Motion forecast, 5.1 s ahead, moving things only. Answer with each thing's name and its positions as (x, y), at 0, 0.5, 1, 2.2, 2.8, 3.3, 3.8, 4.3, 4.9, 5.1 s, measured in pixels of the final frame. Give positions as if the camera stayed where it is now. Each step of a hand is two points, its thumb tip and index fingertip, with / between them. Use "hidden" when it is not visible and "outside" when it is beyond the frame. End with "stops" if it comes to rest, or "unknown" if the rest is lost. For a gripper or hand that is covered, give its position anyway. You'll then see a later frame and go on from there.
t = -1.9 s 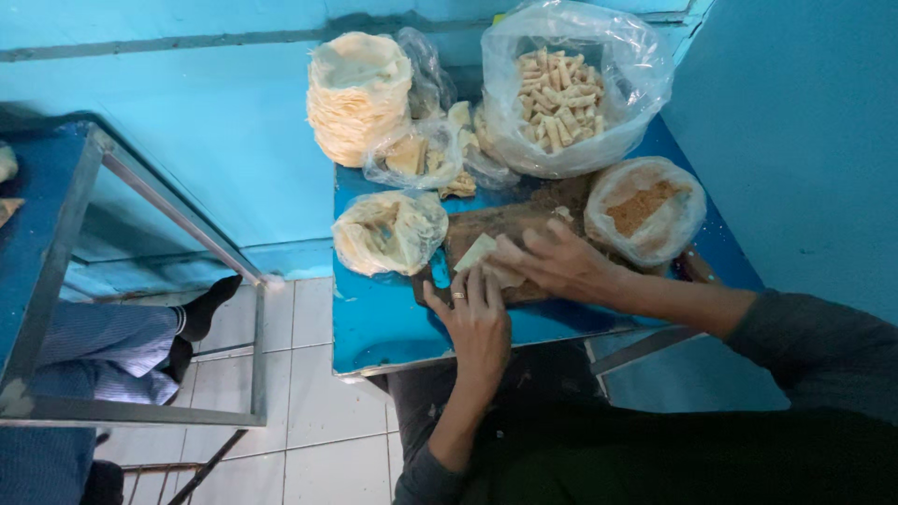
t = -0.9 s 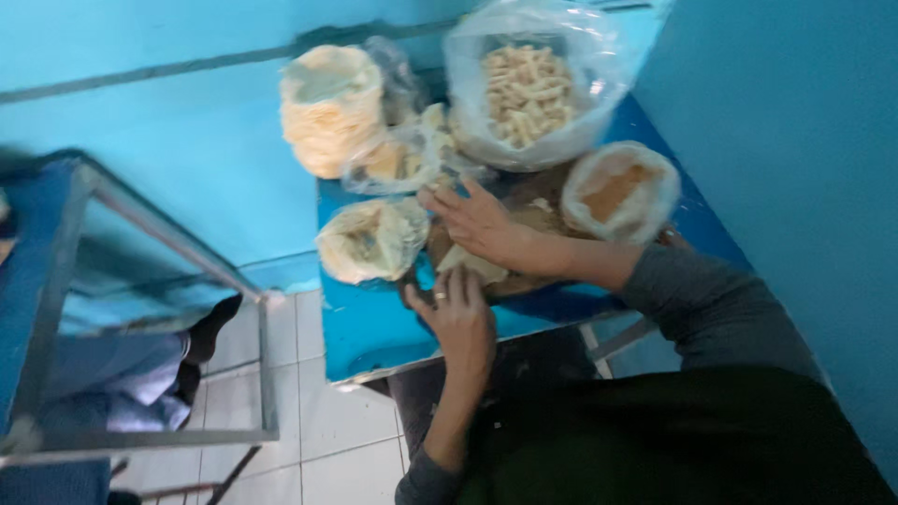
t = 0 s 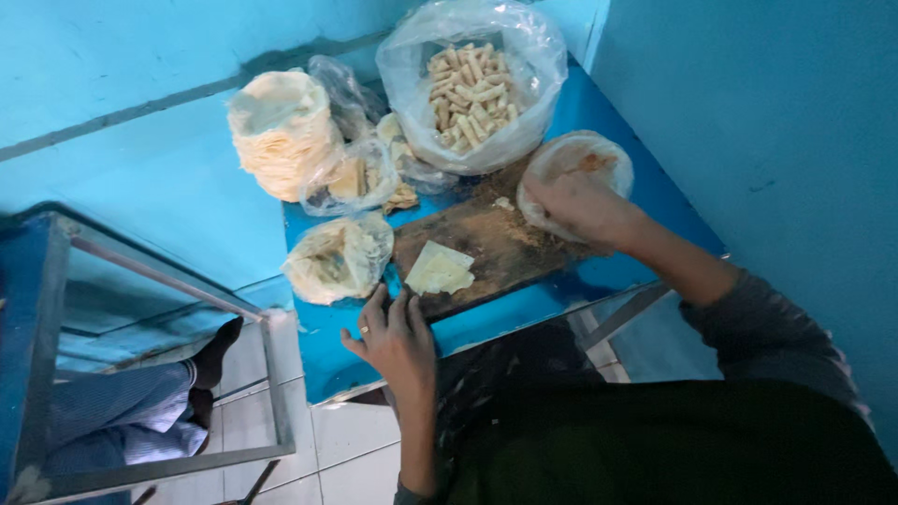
left hand: (414, 302)/(405, 293) (422, 286)/(413, 287) (422, 287)/(413, 282) (421, 292)/(411, 289) (438, 294)/(435, 289) (445, 296)/(441, 289) (437, 300)/(437, 288) (439, 285)/(432, 281) (439, 288)/(438, 281) (436, 280)/(434, 275)
right hand: (551, 209)/(535, 189) (542, 198)/(568, 172) (441, 291)/(439, 280) (465, 284)/(470, 255) (474, 282)/(480, 254) (466, 286)/(463, 271) (465, 293)/(458, 278) (453, 279)/(455, 261) (458, 281)/(456, 270) (453, 274)/(460, 265)

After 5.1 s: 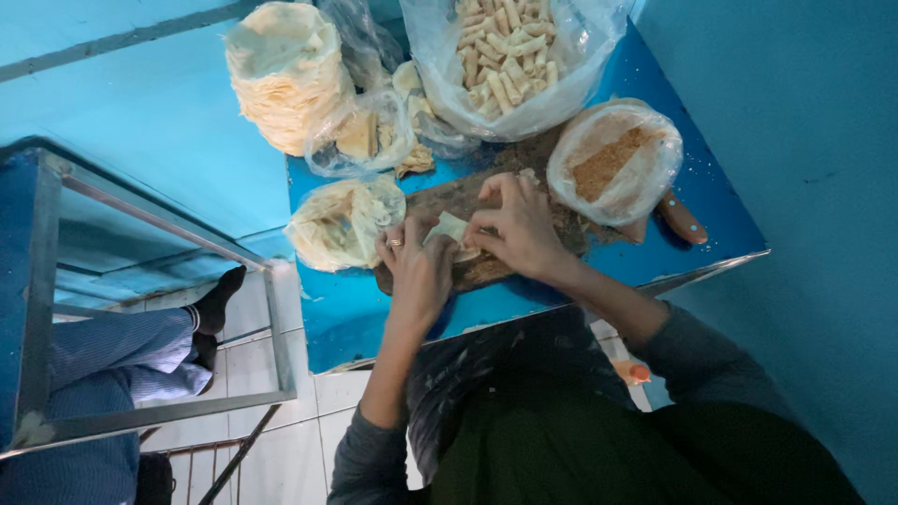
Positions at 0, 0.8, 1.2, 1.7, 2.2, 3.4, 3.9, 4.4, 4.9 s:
pale pastry wrapper / small spring roll: (455, 240) (455, 238) (461, 241) (456, 238) (455, 226) (456, 214) (471, 266) (479, 273) (482, 276)
left hand: (449, 250)/(447, 245) (454, 250)/(452, 238) (454, 247)/(448, 234) (454, 244)/(455, 234) (417, 239)/(425, 220) (439, 240)/(430, 227) (460, 277)/(452, 262) (469, 288)/(455, 273) (468, 296)/(459, 278)
right hand: (468, 245)/(476, 236) (467, 242)/(472, 230) (470, 247)/(470, 235) (465, 239)/(471, 229) (452, 217)/(469, 207) (459, 219)/(465, 203) (482, 278)/(470, 262) (499, 302)/(479, 247) (486, 289)/(477, 249)

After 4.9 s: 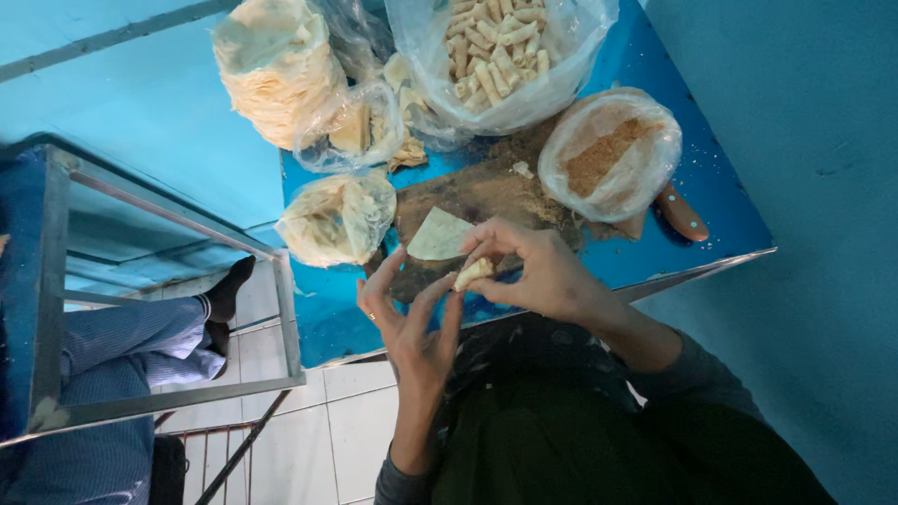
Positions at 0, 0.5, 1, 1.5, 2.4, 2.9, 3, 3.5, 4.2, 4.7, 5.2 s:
pale pastry wrapper / small spring roll: (441, 236) (441, 236) (441, 236) (441, 236) (441, 236) (435, 232) (442, 233) (452, 231) (434, 230) (452, 229) (456, 226)
left hand: (459, 294)/(449, 276) (466, 300)/(453, 278) (467, 288)/(458, 267) (423, 255)/(407, 236) (421, 243)/(409, 233) (420, 243)/(413, 233) (423, 246)/(414, 233) (424, 242)/(415, 231) (424, 243)/(417, 230) (427, 238)/(420, 227) (442, 236)/(437, 209)
right hand: (477, 287)/(468, 246) (486, 274)/(469, 257) (479, 273)/(471, 264) (568, 46)/(548, 11) (593, 162)/(598, 131) (452, 246)/(446, 235) (477, 246)/(460, 225) (588, 179)/(587, 158) (443, 239)/(443, 226) (477, 221)/(477, 201) (473, 225)/(474, 196)

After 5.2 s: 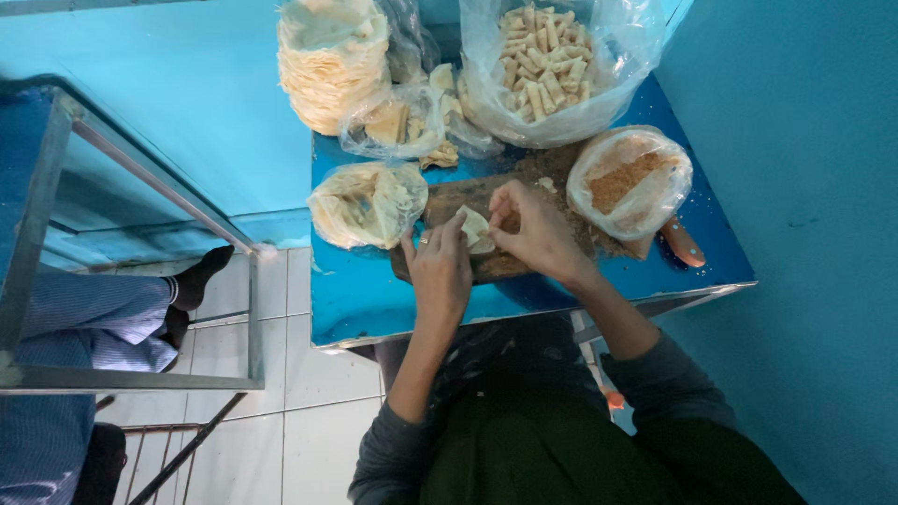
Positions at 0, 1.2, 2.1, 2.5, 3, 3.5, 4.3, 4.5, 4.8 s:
left hand: (461, 239)/(461, 212) (453, 237)/(450, 233) (456, 231)/(457, 216) (460, 233)/(461, 225) (456, 238)/(460, 230) (450, 242)/(459, 230) (455, 234)/(454, 226) stops
right hand: (489, 233)/(495, 207) (471, 243)/(484, 215) (477, 231)/(482, 221) (498, 215)/(499, 206) (488, 225)/(492, 214) (477, 232)/(476, 220) (474, 232)/(483, 224) (472, 228)/(482, 214) (479, 235)/(484, 225)

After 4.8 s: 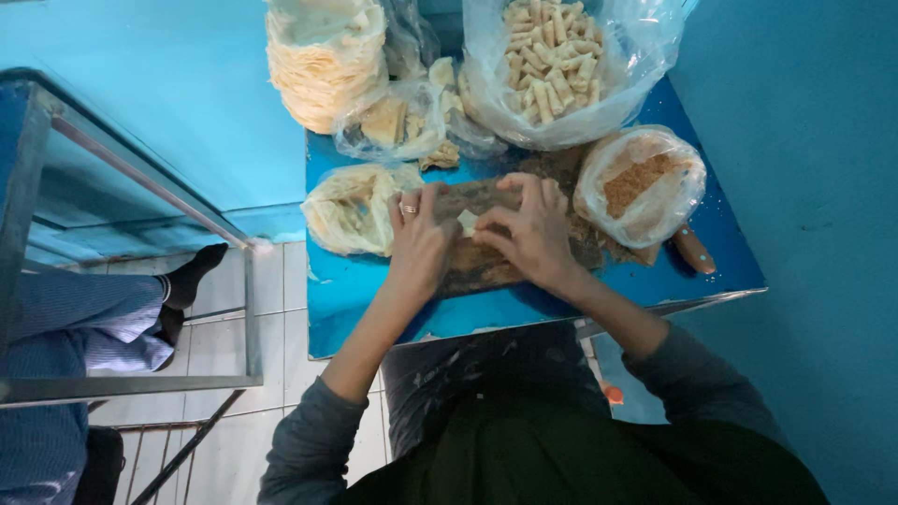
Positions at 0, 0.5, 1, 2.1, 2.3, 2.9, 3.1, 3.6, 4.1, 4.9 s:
pale pastry wrapper / small spring roll: (469, 223) (465, 220) (462, 216) (548, 60) (562, 68) stops
knife with wooden handle: (689, 247) (689, 247) (689, 247) hidden hidden (704, 221) (733, 200) (529, 280) (541, 245) (553, 265)
left hand: (453, 236)/(455, 223) (454, 220)/(449, 200) (434, 210)/(433, 197) (421, 301)/(414, 282) (424, 303)/(417, 284) (427, 289)/(413, 273) (426, 285)/(412, 264) (420, 279)/(411, 268) (417, 279)/(394, 263) (406, 281)/(393, 265)
right hand: (480, 236)/(485, 226) (471, 227)/(483, 215) (488, 229)/(472, 204) (561, 66)/(561, 53) (586, 41)/(582, 19) (676, 237)/(688, 202) (736, 236)/(760, 211) (568, 320)/(552, 288) (567, 292)/(558, 258) (588, 323)/(581, 290)

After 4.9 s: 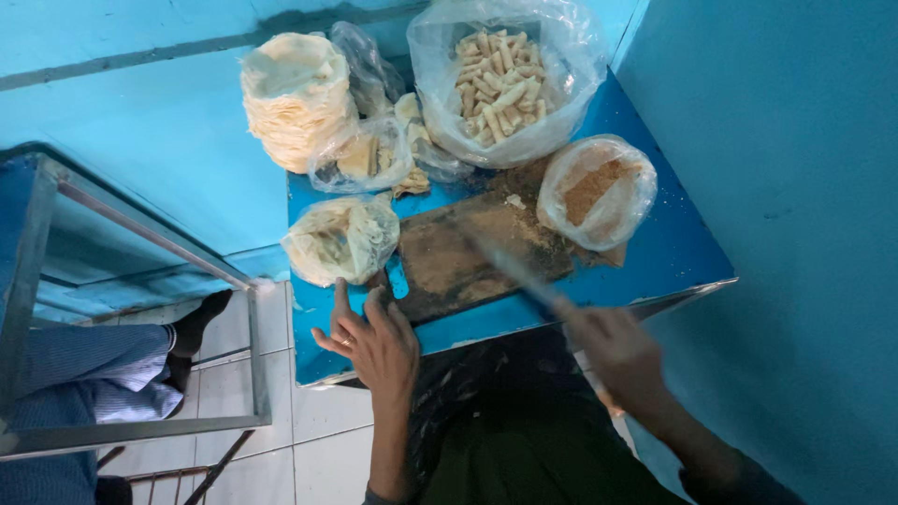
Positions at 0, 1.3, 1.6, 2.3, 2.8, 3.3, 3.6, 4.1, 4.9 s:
knife with wooden handle: (526, 278) (596, 246) (708, 215) (650, 245) stops
small stack of cut pastry wrappers: (356, 156) (356, 156) (356, 156) (356, 156) (356, 156) (361, 152) (364, 150) (363, 122) (459, 272)
left hand: (391, 307)/(377, 293) (389, 305)/(372, 294) (388, 306)/(372, 295) (317, 318)/(301, 314) (346, 292)/(311, 281) (357, 296)/(328, 283) (324, 262)/(300, 244) (361, 148)/(313, 133) (338, 178)/(325, 157)
right hand: (570, 331)/(559, 299) (649, 299)/(642, 286) (724, 269)/(722, 236) (684, 251)/(700, 234) (462, 213)/(435, 198) (370, 146)/(377, 140) (369, 167)/(359, 140) (370, 136)/(363, 117) (457, 265)/(427, 262)

